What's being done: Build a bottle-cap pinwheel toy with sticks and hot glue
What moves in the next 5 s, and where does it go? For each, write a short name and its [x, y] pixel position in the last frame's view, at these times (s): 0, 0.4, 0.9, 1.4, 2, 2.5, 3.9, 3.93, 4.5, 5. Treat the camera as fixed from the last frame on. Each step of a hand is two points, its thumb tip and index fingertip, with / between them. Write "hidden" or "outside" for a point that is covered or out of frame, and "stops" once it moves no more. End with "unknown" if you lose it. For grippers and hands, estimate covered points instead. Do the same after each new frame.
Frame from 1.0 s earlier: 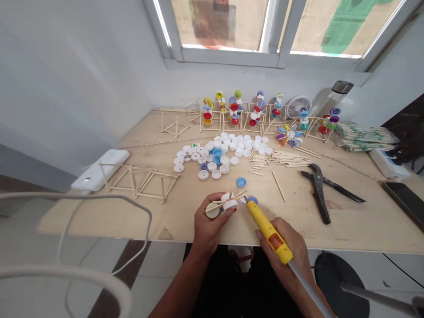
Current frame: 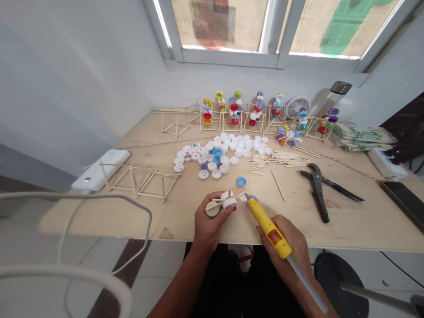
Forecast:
yellow hot glue gun: [268, 227] [271, 226] [268, 229] [268, 225] [274, 230] [356, 222] [333, 195] [332, 195] [337, 200] [337, 200]
right hand: [265, 229]/[268, 238] [267, 229]/[270, 237] [268, 231]/[268, 237] [265, 228]/[268, 234] [266, 232]/[274, 242] [325, 220]/[325, 210] [341, 206]/[337, 191] [341, 207]/[338, 191] [284, 192]/[286, 193] [281, 188]/[282, 192]

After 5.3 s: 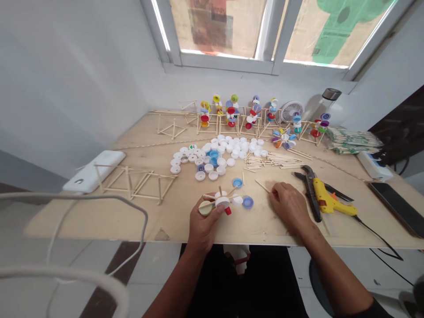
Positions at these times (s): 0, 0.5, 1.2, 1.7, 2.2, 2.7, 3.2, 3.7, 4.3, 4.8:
bottle-cap pinwheel with stick spokes: [221, 201] [221, 200] [221, 200] [223, 200] [224, 201] [225, 203] [225, 203] [225, 203] [225, 203] [234, 210]
periwinkle-blue bottle cap: [248, 202] [248, 202] [261, 193] [257, 194] [246, 193] [242, 197] [242, 198] [241, 199] [240, 199] [250, 211]
left hand: [223, 206]/[217, 199] [223, 206]/[217, 198] [224, 206]/[217, 198] [224, 206]/[218, 199] [225, 207]/[219, 202] [226, 207]/[221, 202] [226, 208]/[221, 201] [227, 208]/[221, 201] [227, 208]/[220, 204] [238, 217]/[231, 208]
right hand: [273, 192]/[274, 196] [249, 207]/[250, 197] [263, 194]/[256, 192] [259, 196]/[253, 190] [247, 202]/[240, 186] [241, 204]/[236, 191] [241, 206]/[234, 194] [240, 206]/[233, 195] [239, 207]/[233, 195] [239, 215]/[236, 200]

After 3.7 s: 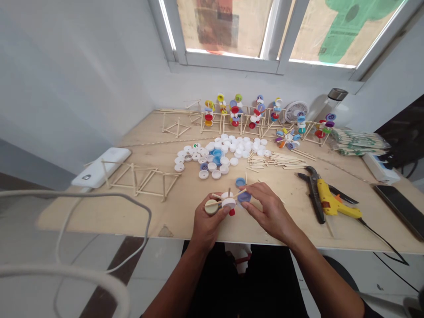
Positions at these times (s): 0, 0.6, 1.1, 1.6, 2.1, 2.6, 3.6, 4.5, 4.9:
bottle-cap pinwheel with stick spokes: [228, 201] [228, 202] [238, 209] [236, 208] [223, 205] [216, 195] [218, 198] [216, 198] [215, 198]
periwinkle-blue bottle cap: [244, 198] [243, 198] [254, 212] [247, 211] [239, 210] [231, 196] [235, 200] [232, 200] [231, 200]
sky-blue bottle cap: [240, 183] [240, 183] [240, 183] [240, 183] [240, 182] [243, 191] hidden [264, 194] [264, 194]
left hand: [230, 207]/[224, 200] [230, 207]/[223, 203] [241, 216]/[234, 206] [236, 216]/[233, 205] [220, 208]/[220, 198] [213, 195]/[215, 193] [219, 199]/[218, 195] [215, 199]/[216, 196] [213, 199]/[215, 196]
right hand: [243, 205]/[237, 194] [242, 206]/[236, 194] [242, 214]/[240, 199] [239, 211]/[238, 204] [242, 187]/[242, 181] [242, 194]/[241, 189] [251, 184]/[253, 183] [257, 176]/[256, 176] [249, 182]/[248, 185]

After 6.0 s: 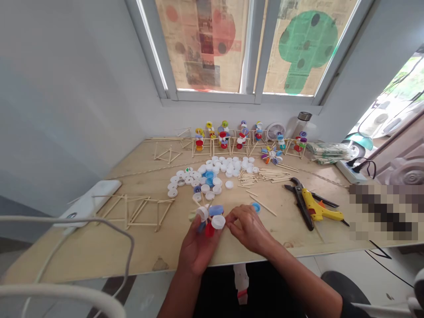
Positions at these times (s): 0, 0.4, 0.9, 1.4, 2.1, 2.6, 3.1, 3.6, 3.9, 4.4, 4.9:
bottle-cap pinwheel with stick spokes: [204, 215] [204, 221] [196, 227] [185, 238] [199, 255] [195, 250] [195, 248] [196, 247] [198, 234] [207, 227] [209, 227]
periwinkle-blue bottle cap: [216, 210] [217, 220] [210, 226] [198, 240] [212, 272] [207, 265] [209, 268] [213, 272] [213, 242] [223, 230] [225, 228]
left hand: [201, 215]/[201, 212] [201, 222]/[200, 214] [193, 228]/[194, 222] [180, 239]/[185, 233] [194, 255]/[203, 251] [188, 250]/[198, 247] unknown
right hand: [230, 223]/[229, 227] [252, 215]/[250, 220] [276, 223]/[275, 228] [250, 243]/[244, 246] [224, 255]/[227, 271] [228, 238]/[226, 255] unknown

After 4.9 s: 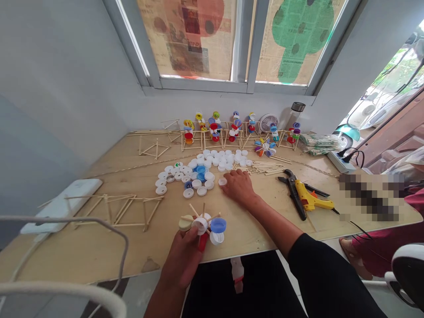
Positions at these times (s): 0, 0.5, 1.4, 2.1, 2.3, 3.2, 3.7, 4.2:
bottle-cap pinwheel with stick spokes: [201, 225] [201, 222] [216, 218] [209, 219] stops
periwinkle-blue bottle cap: [218, 225] [217, 224] [231, 217] [225, 218] [225, 218] [225, 215] stops
white bottle cap: [223, 182] [227, 191] [226, 196] stops
long wooden stick: hidden hidden hidden [251, 191] [251, 191] [245, 179] hidden hidden
short wooden stick: [246, 187] [246, 187] [246, 187] [247, 192] [247, 192] [253, 193] stops
left hand: [199, 227]/[199, 223] [197, 224]/[196, 215] [215, 221]/[210, 214] [208, 222]/[207, 215] [208, 222]/[206, 214] [209, 217]/[207, 210] [208, 217]/[208, 215] [207, 217]/[206, 213]
right hand: [223, 186]/[225, 181] [227, 195]/[226, 190] [231, 209]/[225, 206] [256, 193]/[255, 195] [255, 195]/[255, 197] [251, 181]/[251, 183] [234, 177]/[235, 179] [242, 178]/[242, 180]

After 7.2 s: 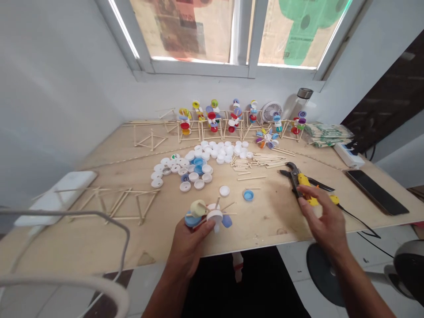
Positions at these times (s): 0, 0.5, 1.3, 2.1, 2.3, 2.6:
yellow hot glue gun: [310, 190] [308, 190] [295, 207] [252, 234] stops
periwinkle-blue bottle cap: [227, 221] [225, 218] [221, 216] stops
left hand: [214, 220]/[212, 212] [212, 219]/[209, 211] [208, 218]/[205, 206] [209, 222]/[202, 211] stops
right hand: [301, 201]/[299, 190] [320, 200]/[313, 187] [287, 211]/[289, 205] [244, 241]/[253, 250] stops

